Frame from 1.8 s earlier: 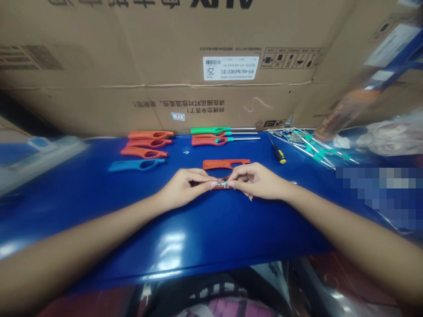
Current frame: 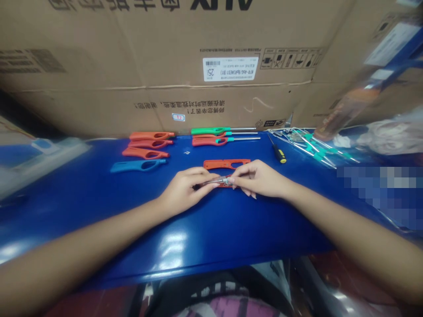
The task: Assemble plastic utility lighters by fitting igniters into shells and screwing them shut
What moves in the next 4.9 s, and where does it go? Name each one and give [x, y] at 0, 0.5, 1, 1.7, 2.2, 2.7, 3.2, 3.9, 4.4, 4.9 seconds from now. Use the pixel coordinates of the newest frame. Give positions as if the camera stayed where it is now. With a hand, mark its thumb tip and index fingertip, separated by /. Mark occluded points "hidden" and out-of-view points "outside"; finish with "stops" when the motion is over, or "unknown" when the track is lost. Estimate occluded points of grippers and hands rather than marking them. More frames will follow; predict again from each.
left hand: [216, 186]/[223, 178] [216, 185]/[221, 177] [217, 184]/[222, 177] [212, 184]/[218, 181] [204, 187]/[207, 184] [211, 190]/[227, 187] stops
right hand: [226, 183]/[231, 189] [227, 178]/[228, 181] [231, 179]/[229, 180] [239, 202]/[220, 184] [237, 186]/[235, 185] [234, 184]/[235, 186] [234, 186]/[232, 186] [231, 184]/[225, 184] [233, 185]/[225, 185] [237, 185]/[226, 184]

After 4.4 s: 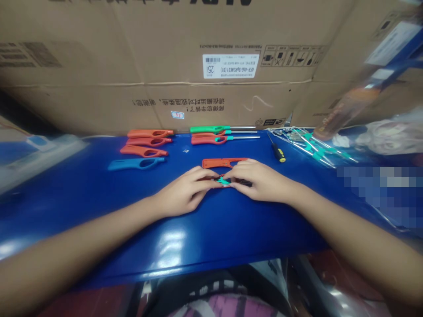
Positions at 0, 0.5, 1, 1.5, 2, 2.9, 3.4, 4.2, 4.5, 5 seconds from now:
left hand: [208, 189]/[226, 187] [209, 189]/[224, 186] [207, 189]/[225, 187] [207, 189]/[224, 187] [211, 190]/[222, 180] [200, 177]/[214, 174] [208, 183]/[213, 178] stops
right hand: [232, 184]/[224, 184] [236, 184]/[225, 182] [233, 184]/[229, 186] [235, 181]/[230, 185] [242, 183]/[243, 184] [243, 169]/[237, 167] [238, 181]/[230, 168] [233, 190]/[223, 180] stops

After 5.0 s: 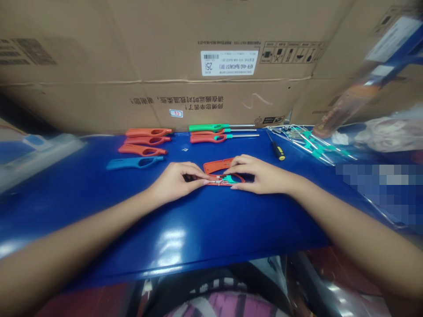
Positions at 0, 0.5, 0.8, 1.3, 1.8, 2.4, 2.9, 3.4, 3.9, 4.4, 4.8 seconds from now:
orange lighter shell cover: [223, 165] [223, 165] [222, 166] [222, 164] [223, 164] [222, 166] [220, 176] stops
left hand: [210, 182]/[213, 178] [206, 181]/[215, 178] [207, 182]/[214, 179] [204, 184]/[215, 176] [205, 185]/[217, 175] [207, 179]/[214, 159] [207, 184]/[211, 173] stops
right hand: [233, 189]/[223, 176] [234, 192]/[217, 177] [238, 202]/[217, 184] [239, 181]/[228, 170] [241, 169]/[234, 166] [236, 155]/[238, 160] [230, 183]/[227, 171] [228, 184]/[225, 173] [229, 186]/[226, 173] [234, 184]/[223, 173] [235, 182]/[226, 176]

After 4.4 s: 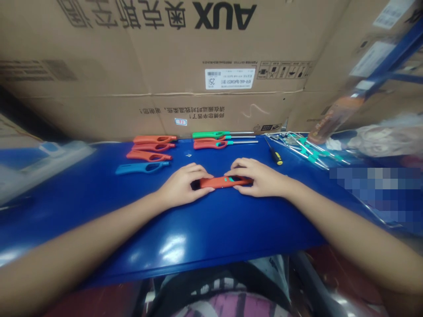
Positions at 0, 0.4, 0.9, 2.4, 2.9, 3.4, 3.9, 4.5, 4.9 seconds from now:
orange lighter body with green trigger and metal nozzle: [223, 185] [224, 184] [225, 185] [223, 183] [222, 180] [217, 175] [216, 178] [214, 180] [215, 174]
orange lighter shell cover: [222, 181] [222, 182] [224, 184] [221, 181] [220, 180] [215, 175] [214, 178] [212, 180] [213, 174]
left hand: [211, 188]/[213, 178] [212, 187]/[214, 179] [213, 191]/[217, 185] [217, 188]/[221, 180] [213, 186]/[220, 180] [209, 181]/[215, 172] [210, 175]/[211, 176] [213, 175]/[208, 186] [209, 171]/[210, 174]
right hand: [235, 187]/[225, 176] [237, 185]/[227, 180] [237, 187]/[237, 188] [233, 187]/[226, 177] [243, 179]/[241, 180] [252, 166]/[252, 166] [241, 181]/[236, 177] [240, 178]/[234, 176] [239, 172]/[232, 169]

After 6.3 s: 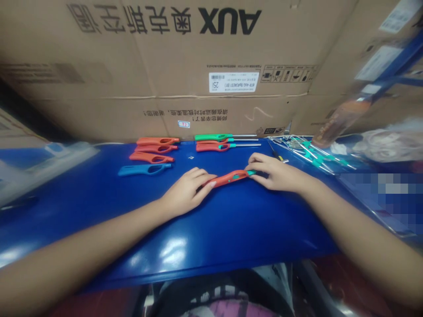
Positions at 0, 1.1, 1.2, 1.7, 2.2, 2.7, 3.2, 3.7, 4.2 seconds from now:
orange lighter body with green trigger and metal nozzle: [227, 179] [234, 185] stops
black and yellow screwdriver: [278, 156] [286, 136] [284, 135] [263, 144] [262, 146] [258, 147] [252, 152] [248, 151] [248, 151]
tiny silver screw: hidden hidden hidden [191, 157] [192, 155] [210, 164] [212, 171] stops
left hand: [215, 184]/[220, 180] [197, 161]/[199, 156] [189, 152]/[190, 150] [190, 156]/[189, 157] [192, 154]/[189, 156] [207, 159]/[201, 161] [212, 167]/[209, 166] [213, 169]/[210, 169] [216, 177]/[213, 167]
right hand: [251, 175]/[245, 174] [283, 139]/[284, 139] [280, 134]/[281, 135] [264, 137]/[262, 138] [265, 138]/[261, 139] [260, 141]/[258, 144] [258, 141]/[255, 148] [256, 143]/[251, 147] [256, 145]/[251, 147]

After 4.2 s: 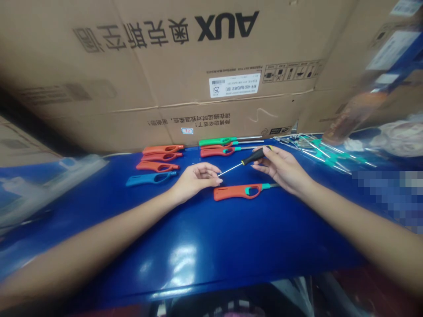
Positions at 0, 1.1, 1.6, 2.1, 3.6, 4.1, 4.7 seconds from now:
black and yellow screwdriver: [254, 156] [256, 157] [255, 158] [254, 156] [244, 164] [241, 170] [246, 173]
left hand: [222, 183]/[219, 173] [224, 186]/[221, 177] [223, 186]/[222, 177] [224, 185]/[221, 178] [231, 211]/[239, 194] [230, 210]/[236, 196] [230, 211]/[234, 197]
right hand: [262, 148]/[257, 150] [264, 148]/[259, 151] [263, 149]/[258, 151] [259, 149]/[252, 146] [235, 173]/[235, 142] [233, 183]/[230, 153] [237, 187]/[238, 158]

